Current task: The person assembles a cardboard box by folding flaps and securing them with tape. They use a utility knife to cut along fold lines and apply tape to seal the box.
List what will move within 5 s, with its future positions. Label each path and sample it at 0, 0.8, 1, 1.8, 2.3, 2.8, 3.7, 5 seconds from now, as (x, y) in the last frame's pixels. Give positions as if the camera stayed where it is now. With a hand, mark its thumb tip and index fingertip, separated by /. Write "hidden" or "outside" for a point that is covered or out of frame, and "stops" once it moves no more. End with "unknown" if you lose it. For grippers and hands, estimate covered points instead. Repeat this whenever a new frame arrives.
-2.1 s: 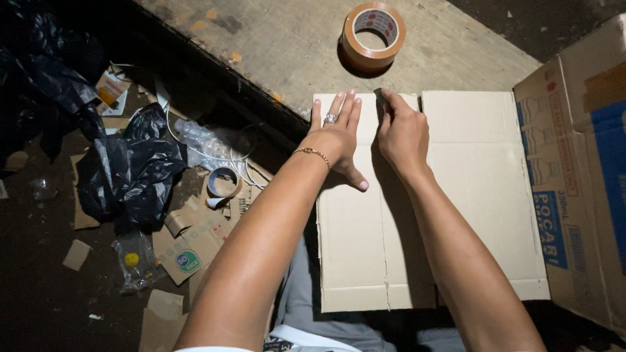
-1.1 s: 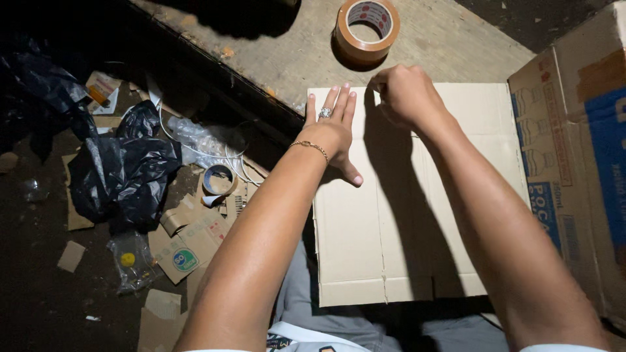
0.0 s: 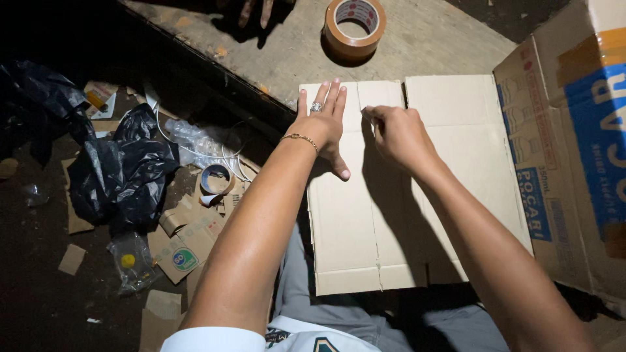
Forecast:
metal cutter blade: (368, 115) (384, 148) (395, 115) (412, 98) (407, 95) (396, 142) (624, 294) (430, 179)
flattened Indomie cardboard sheet: (421, 191) (422, 202) (451, 180) (456, 186) (436, 193) (425, 183) (401, 163) (452, 185)
left hand: (346, 182)/(340, 87) (343, 179)/(339, 85) (344, 171)/(322, 92) (399, 170)/(367, 117) (358, 177)/(349, 147) (317, 186)/(302, 160) (289, 207)/(250, 184) (380, 175)/(376, 168)
right hand: (378, 120)/(365, 110) (388, 151)/(374, 143) (401, 124)/(402, 106) (398, 111)/(394, 100) (387, 107)/(380, 104) (369, 147)/(371, 139) (580, 281)/(598, 282) (433, 256)/(432, 237)

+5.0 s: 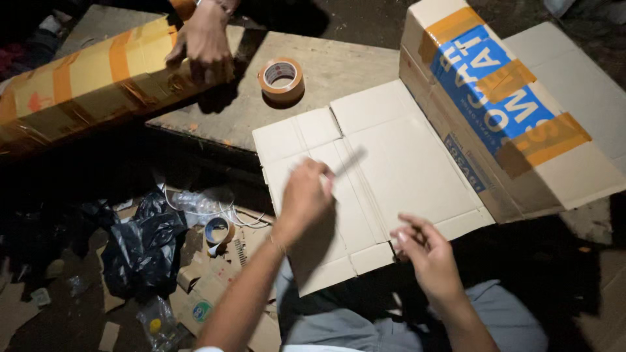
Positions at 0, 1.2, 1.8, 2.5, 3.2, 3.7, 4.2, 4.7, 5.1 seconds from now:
metal cutter blade: (348, 163) (316, 94) stops
flattened Indomie cardboard sheet: (396, 171) (370, 171) (385, 173) (419, 169) (423, 160) (424, 154) (581, 125) (591, 146) outside
taped Pocari Sweat box: (494, 108) (494, 108) (469, 107) (497, 126) (521, 139) (529, 139) (508, 252) hidden hidden
left hand: (332, 180)/(328, 176) (277, 222)/(264, 213) (279, 220)/(266, 205) (289, 164)/(276, 158) (267, 170)/(284, 155) (344, 170)/(369, 164) (487, 169)/(493, 135) (546, 226)/(585, 191) (611, 236)/(623, 194)
right hand: (402, 237)/(399, 221) outside/(625, 189) outside outside outside/(617, 231) (587, 201)/(527, 182) (558, 210)/(512, 196) (532, 219)/(500, 211) (484, 310)/(471, 315)

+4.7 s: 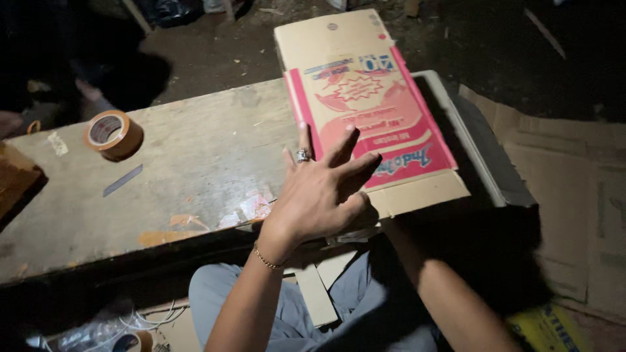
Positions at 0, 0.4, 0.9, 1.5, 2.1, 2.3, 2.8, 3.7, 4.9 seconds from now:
flattened Indomie cardboard sheet: (370, 117) (365, 117) (330, 119) (310, 140) (371, 156) (362, 157) (364, 156) (354, 158) (356, 159)
taped Pocari Sweat box: hidden hidden hidden (329, 242) (307, 151) (298, 153) (299, 158) stops
left hand: (359, 200)/(370, 159) (385, 191)/(382, 154) (375, 194)/(369, 160) (288, 155)/(290, 134) (247, 180)/(249, 173) (254, 188)/(232, 159) (283, 208)/(278, 162) (257, 191)/(235, 158) (270, 169)/(230, 129)
right hand: (374, 185)/(354, 189) (379, 278)/(374, 286) (351, 114)/(339, 86) (359, 171)/(345, 144) (277, 202)/(280, 165) (268, 207)/(269, 172) (332, 166)/(317, 147) (321, 183)/(315, 141) (315, 172)/(310, 135)

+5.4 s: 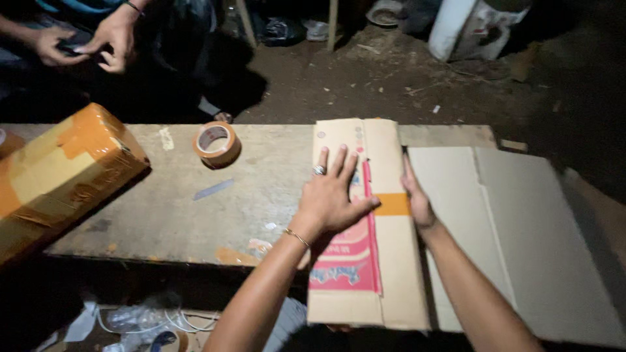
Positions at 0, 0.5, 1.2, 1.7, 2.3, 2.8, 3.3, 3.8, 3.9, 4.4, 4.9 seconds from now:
flattened Indomie cardboard sheet: (455, 225) (454, 219) (453, 236) (459, 245) (455, 240) (455, 228) (455, 216) (455, 211) (454, 210) (459, 211) (454, 206)
left hand: (377, 203)/(351, 152) (379, 203)/(358, 152) (365, 191)/(364, 170) (397, 244)/(362, 183) (389, 245)/(366, 186) (388, 250)/(365, 189) (399, 249)/(371, 189) (408, 247)/(375, 188) (409, 246)/(375, 188) (396, 226)/(378, 187) (401, 226)/(382, 189)
right hand: (403, 178)/(399, 153) (395, 141)/(387, 114) (406, 234)/(407, 197) (369, 344)/(388, 309) (417, 336)/(414, 320) (431, 305)/(420, 287) (412, 274)/(399, 263) (434, 230)/(419, 225) (437, 227)/(421, 223) (440, 228)/(422, 226) (448, 240)/(428, 240)

